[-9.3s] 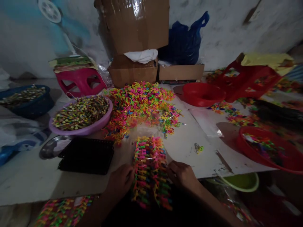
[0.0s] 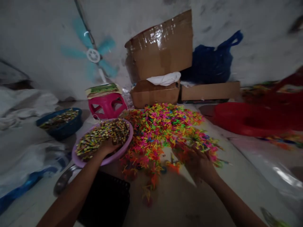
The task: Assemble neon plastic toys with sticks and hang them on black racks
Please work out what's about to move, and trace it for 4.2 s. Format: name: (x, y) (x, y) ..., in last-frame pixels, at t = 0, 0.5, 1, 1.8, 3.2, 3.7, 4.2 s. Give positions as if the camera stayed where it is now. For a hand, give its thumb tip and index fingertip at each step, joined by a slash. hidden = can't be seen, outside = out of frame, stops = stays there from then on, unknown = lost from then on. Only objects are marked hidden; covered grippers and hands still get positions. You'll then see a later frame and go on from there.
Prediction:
bunch of striped sticks: hidden (110, 132) (135, 160) (170, 205) (148, 200) (162, 214) hidden
left hand: (118, 145)/(114, 139) (117, 136)/(114, 137) (136, 152)/(134, 151) (169, 193)/(167, 189) (159, 199)/(155, 193) (164, 215)/(165, 204) unknown
right hand: (189, 158)/(186, 151) (173, 167)/(168, 161) (187, 187)/(181, 178) (176, 202)/(175, 198) (169, 166)/(164, 162) (178, 189)/(177, 188) (175, 190)/(170, 186)

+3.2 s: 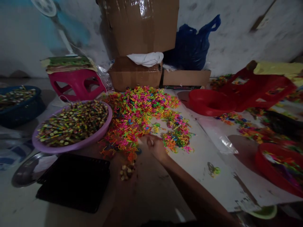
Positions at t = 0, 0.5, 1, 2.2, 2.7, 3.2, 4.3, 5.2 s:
bunch of striped sticks: (127, 172) (139, 180) hidden (125, 177) (125, 173) (131, 175) (148, 180) (149, 183)
pink toy bicycle with green wheel: hidden hidden hidden hidden hidden hidden (158, 173) (166, 179)
left hand: (137, 169)/(134, 165) (140, 180)/(142, 172) unknown
right hand: (146, 143)/(142, 140) (153, 159)/(153, 158) (151, 161)/(147, 158) (136, 151)/(135, 148) (151, 163)/(150, 158) (160, 155)/(158, 148) (158, 182)/(154, 176) (165, 174)/(167, 183)

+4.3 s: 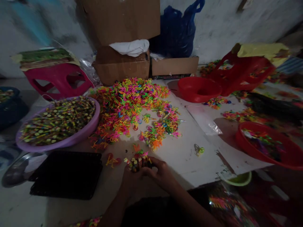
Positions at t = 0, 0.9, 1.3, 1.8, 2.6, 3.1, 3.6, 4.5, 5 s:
bunch of striped sticks: (136, 165) (137, 167) (137, 176) (134, 164) (134, 162) (135, 164) (135, 164) (134, 170) (138, 172)
pink toy bicycle with green wheel: (143, 157) (151, 161) (151, 165) (163, 150) (180, 140) stops
yellow toy bicycle with green wheel: hidden hidden hidden hidden (163, 150) (158, 147) (147, 157) (147, 162) (147, 164)
left hand: (147, 167)/(144, 165) (148, 172)/(147, 166) (147, 178)/(147, 174) (145, 169)/(142, 165) (144, 166)/(142, 163) (146, 163)/(143, 162) (144, 162)/(143, 166) (145, 172)/(142, 176) (152, 177)/(148, 180)
right hand: (145, 165)/(142, 161) (152, 157)/(154, 165) (149, 160)/(155, 169) (165, 145)/(166, 153) (162, 155)/(166, 155) (161, 149)/(164, 151) (147, 154)/(149, 162) (147, 159)/(153, 167) (149, 160)/(155, 168)

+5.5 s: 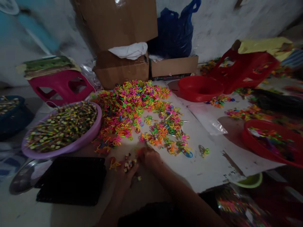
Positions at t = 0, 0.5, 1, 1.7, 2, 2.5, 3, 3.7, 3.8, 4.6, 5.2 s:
bunch of striped sticks: (129, 164) (124, 166) (135, 169) (135, 170) (138, 170) (117, 175) (124, 177) (114, 175) (125, 169) (136, 167) (135, 167)
neon toy bicycle with red wheel: (141, 153) (143, 156) (146, 160) (146, 162) (148, 163) (159, 139) hidden hidden hidden hidden hidden
yellow toy bicycle with red wheels: hidden hidden hidden hidden hidden hidden hidden (133, 155) (141, 154) (149, 161) (176, 141)
left hand: (138, 164)/(133, 160) (134, 165)/(129, 161) (147, 166)/(144, 169) (147, 169)/(146, 169) (150, 171)/(148, 175) (122, 162)/(121, 163) (125, 167)/(126, 166) (124, 171)/(122, 166) (135, 168)/(133, 161) (144, 170)/(144, 171) unknown
right hand: (142, 154)/(143, 152) (146, 161)/(144, 161) (145, 155)/(151, 163) (147, 157)/(152, 166) (147, 158)/(151, 166) (155, 142)/(154, 140) (140, 165)/(138, 167) (133, 158)/(133, 160) (144, 150)/(145, 157) (152, 156)/(154, 164) (169, 137)/(169, 141)

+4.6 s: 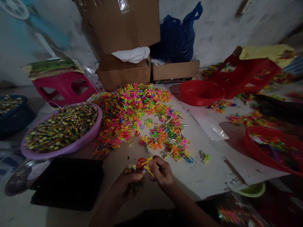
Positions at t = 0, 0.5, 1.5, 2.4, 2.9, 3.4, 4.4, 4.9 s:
bunch of striped sticks: (134, 172) (133, 171) (132, 171) (140, 165) (137, 163) (116, 167) (134, 171) (121, 168)
yellow toy bicycle with red wheels: (147, 166) (176, 146) hidden hidden hidden hidden hidden hidden
neon toy bicycle with blue wheel: hidden hidden (150, 155) (151, 159) (167, 150) hidden hidden hidden
pink and green toy bicycle: hidden hidden hidden hidden hidden (137, 135) (146, 163) hidden
right hand: (150, 161)/(152, 170) (168, 142)/(169, 146) (153, 160)/(153, 159) (155, 154)/(157, 161) (167, 144)/(168, 150) (136, 136)/(135, 136) (141, 157)/(147, 161) (132, 148)/(129, 142)

